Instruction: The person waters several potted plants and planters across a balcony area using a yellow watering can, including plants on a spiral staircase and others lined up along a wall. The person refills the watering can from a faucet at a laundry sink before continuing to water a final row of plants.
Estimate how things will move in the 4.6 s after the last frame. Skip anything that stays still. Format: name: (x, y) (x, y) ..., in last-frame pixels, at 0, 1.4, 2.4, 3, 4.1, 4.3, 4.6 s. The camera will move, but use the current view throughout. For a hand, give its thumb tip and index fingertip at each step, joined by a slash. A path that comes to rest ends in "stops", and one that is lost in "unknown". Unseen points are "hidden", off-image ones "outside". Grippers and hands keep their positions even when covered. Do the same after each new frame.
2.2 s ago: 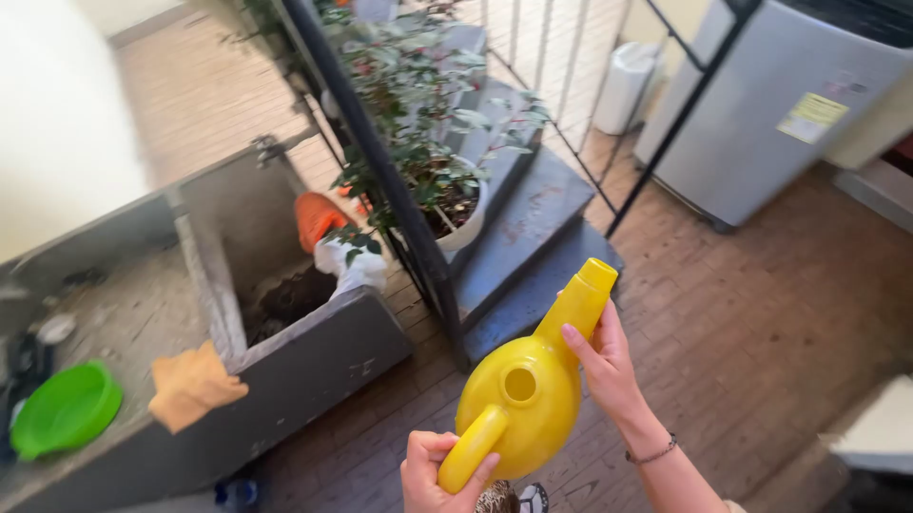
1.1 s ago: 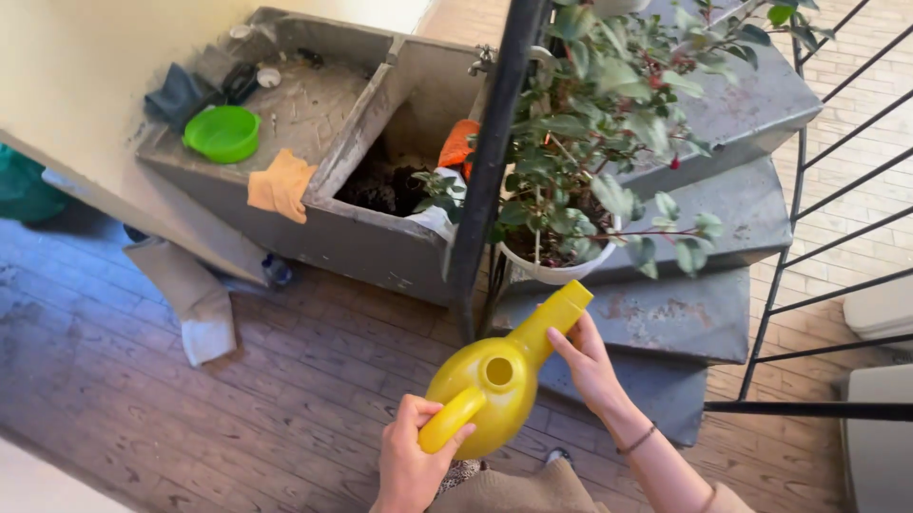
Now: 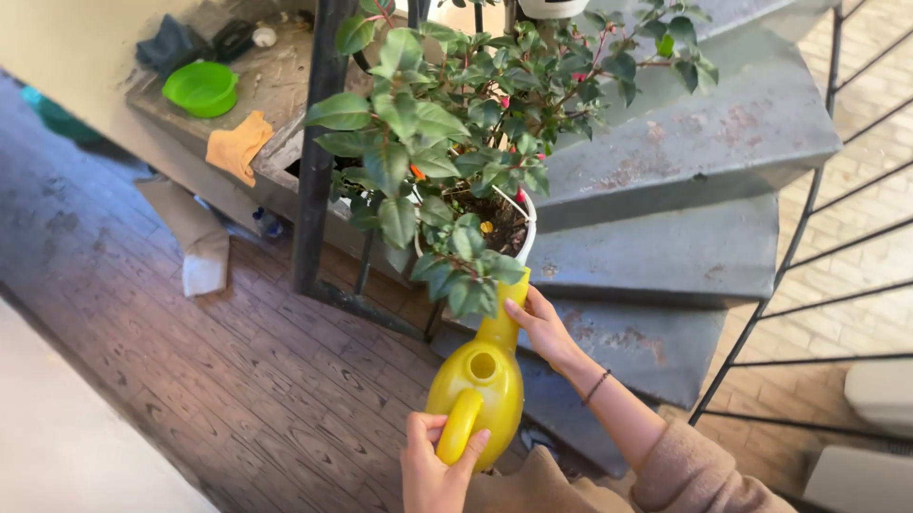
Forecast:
yellow watering can: (478, 385) (544, 360) (556, 355) (553, 357) (544, 359) (548, 345) (550, 320)
left hand: (483, 432)/(445, 416) (580, 387)/(548, 407) (589, 358)/(561, 383) (587, 361)/(559, 386) (577, 356)/(552, 383) (582, 341)/(553, 365) (582, 318)/(551, 339)
right hand: (507, 301)/(501, 285) (519, 285)/(502, 279) (517, 289)/(505, 288) (512, 293)/(499, 291) (494, 299)/(482, 295) (497, 283)/(485, 283) (497, 261)/(486, 256)

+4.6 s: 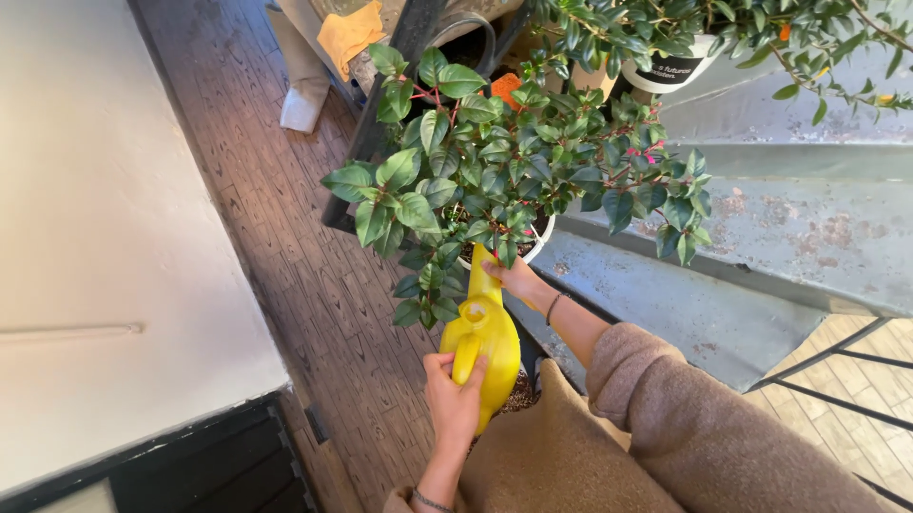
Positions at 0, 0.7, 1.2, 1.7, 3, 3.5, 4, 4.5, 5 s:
yellow watering can: (481, 335) (497, 330) (509, 330) (523, 341) (480, 377) (483, 354) (488, 354) (520, 383) (604, 383)
left hand: (481, 358)/(455, 358) (499, 351)/(473, 352) (516, 355)/(489, 354) (531, 376)/(503, 366) (482, 424)/(456, 413) (489, 397)/(462, 381) (497, 399)/(469, 384) (514, 433)/(491, 423) (549, 425)/(528, 403)
right hand: (482, 263)/(482, 251) (504, 270)/(493, 255) (513, 264)/(511, 256) (537, 271)/(532, 261) (475, 297)/(470, 280) (477, 276)/(476, 264) (485, 277)/(481, 265) (564, 310)/(559, 281) (723, 353)/(737, 301)

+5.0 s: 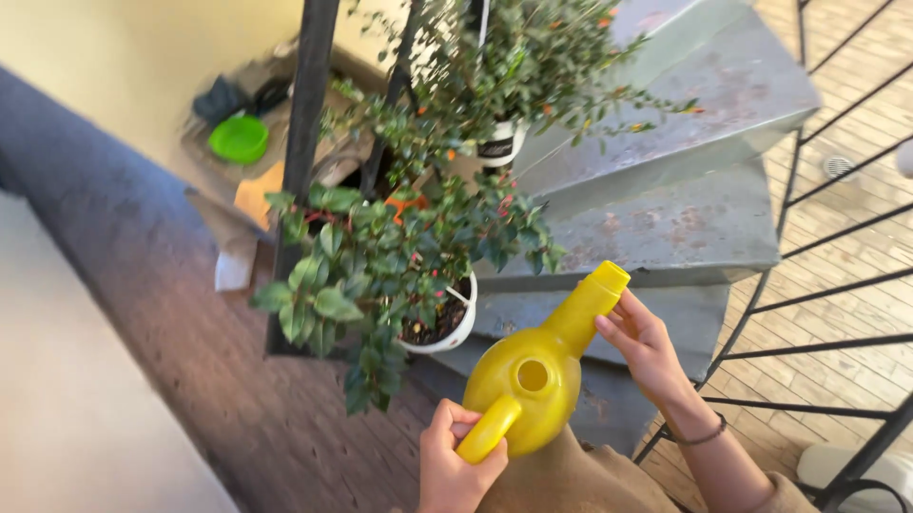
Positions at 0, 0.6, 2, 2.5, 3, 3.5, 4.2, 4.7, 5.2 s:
yellow watering can: (528, 380) (545, 308) (542, 201) (532, 161) (544, 110) (570, 71) (562, 77) (563, 95) (560, 91)
left hand: (500, 437)/(477, 424) (508, 368)/(480, 351) (541, 259)/(508, 256) (529, 195)/(500, 200) (542, 132)/(511, 141) (565, 82)/(533, 97) (553, 79)/(518, 90) (550, 97)/(514, 108) (553, 89)/(512, 95)
right hand: (597, 319)/(593, 279) (616, 218)/(613, 177) (536, 110)/(516, 58) (555, 67)/(527, 20) (551, 39)/(528, 16) (551, 35)/(530, 22) (560, 43)/(536, 21) stops

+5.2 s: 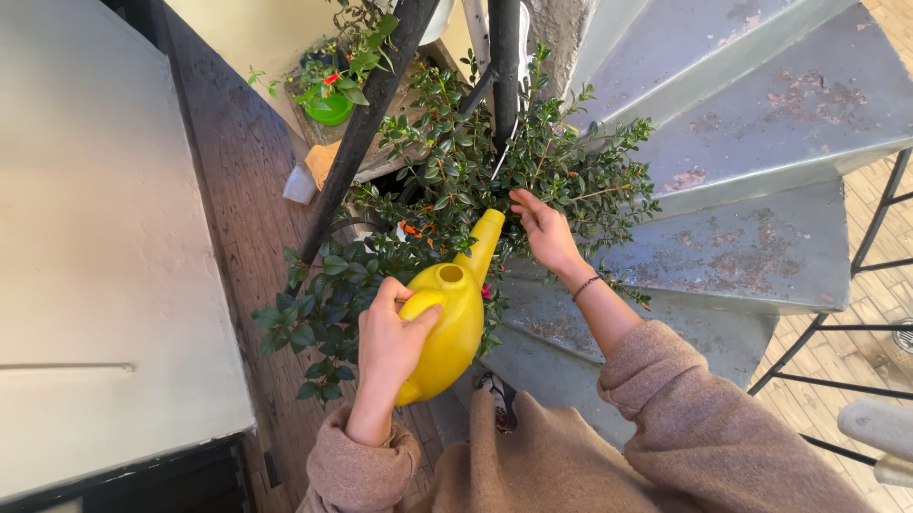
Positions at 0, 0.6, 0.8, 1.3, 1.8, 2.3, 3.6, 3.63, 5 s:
yellow watering can: (444, 308) (441, 313) (441, 313) (437, 313) (427, 295) (473, 254) outside outside outside
left hand: (437, 307)/(410, 298) (433, 310)/(407, 304) (433, 312)/(406, 305) (427, 313)/(403, 307) (394, 320)/(371, 313) (417, 292)/(396, 274) (797, 85)/(744, 67) (785, 84)/(731, 65) outside
right hand: (525, 214)/(517, 188) (523, 213)/(518, 186) (522, 212)/(517, 185) (521, 211)/(515, 185) (517, 216)/(507, 189) (550, 219)/(539, 201) outside outside unknown

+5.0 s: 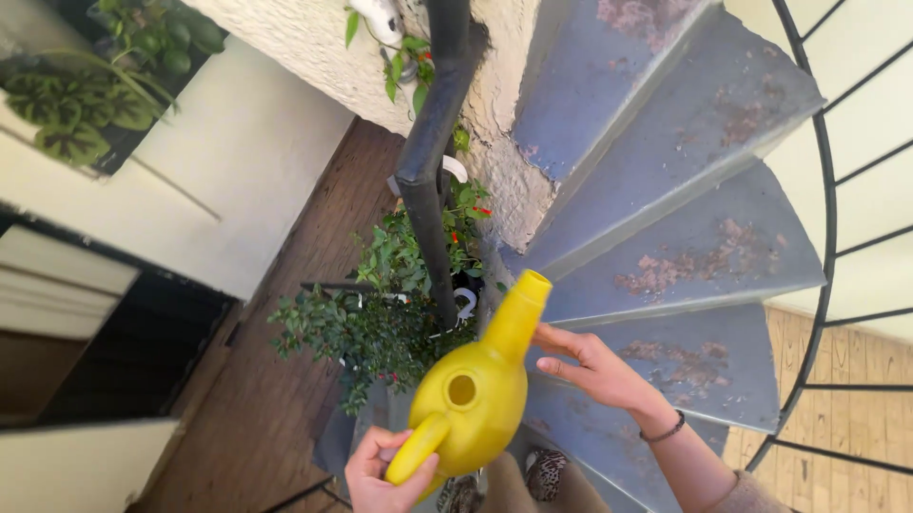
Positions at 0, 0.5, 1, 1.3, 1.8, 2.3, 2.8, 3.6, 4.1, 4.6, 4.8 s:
yellow watering can: (471, 396) (428, 454) (370, 433) (333, 402) (328, 387) (319, 338) (309, 302) (307, 300) (302, 291) (299, 293) (300, 299)
left hand: (429, 458)/(409, 442) outside (367, 504)/(341, 501) (326, 466)/(306, 466) (324, 444)/(302, 442) (317, 379)/(299, 377) (313, 329)/(294, 328) (310, 327)/(292, 320) (310, 312)/(295, 304) (308, 315)/(292, 305) (305, 324)/(287, 316)
right hand: (539, 363)/(522, 324) (518, 283)/(518, 303) (421, 314)/(407, 298) (392, 289)/(372, 279) (392, 301)/(379, 278) (416, 298)/(414, 247) (416, 304)/(418, 249) (431, 284)/(426, 250) stops

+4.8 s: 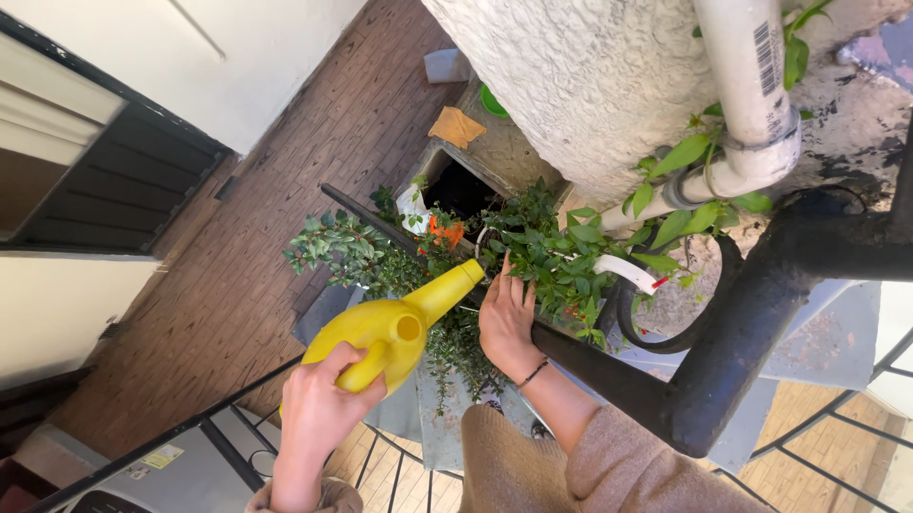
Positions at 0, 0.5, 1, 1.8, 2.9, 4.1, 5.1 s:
yellow watering can: (375, 339) (373, 393) (391, 468) outside hidden hidden hidden
left hand: (378, 375)/(358, 359) (345, 454)/(324, 441) outside outside/(795, 494) unknown
right hand: (500, 313)/(506, 272) (494, 320)/(495, 275) (470, 464)/(440, 393) outside unknown

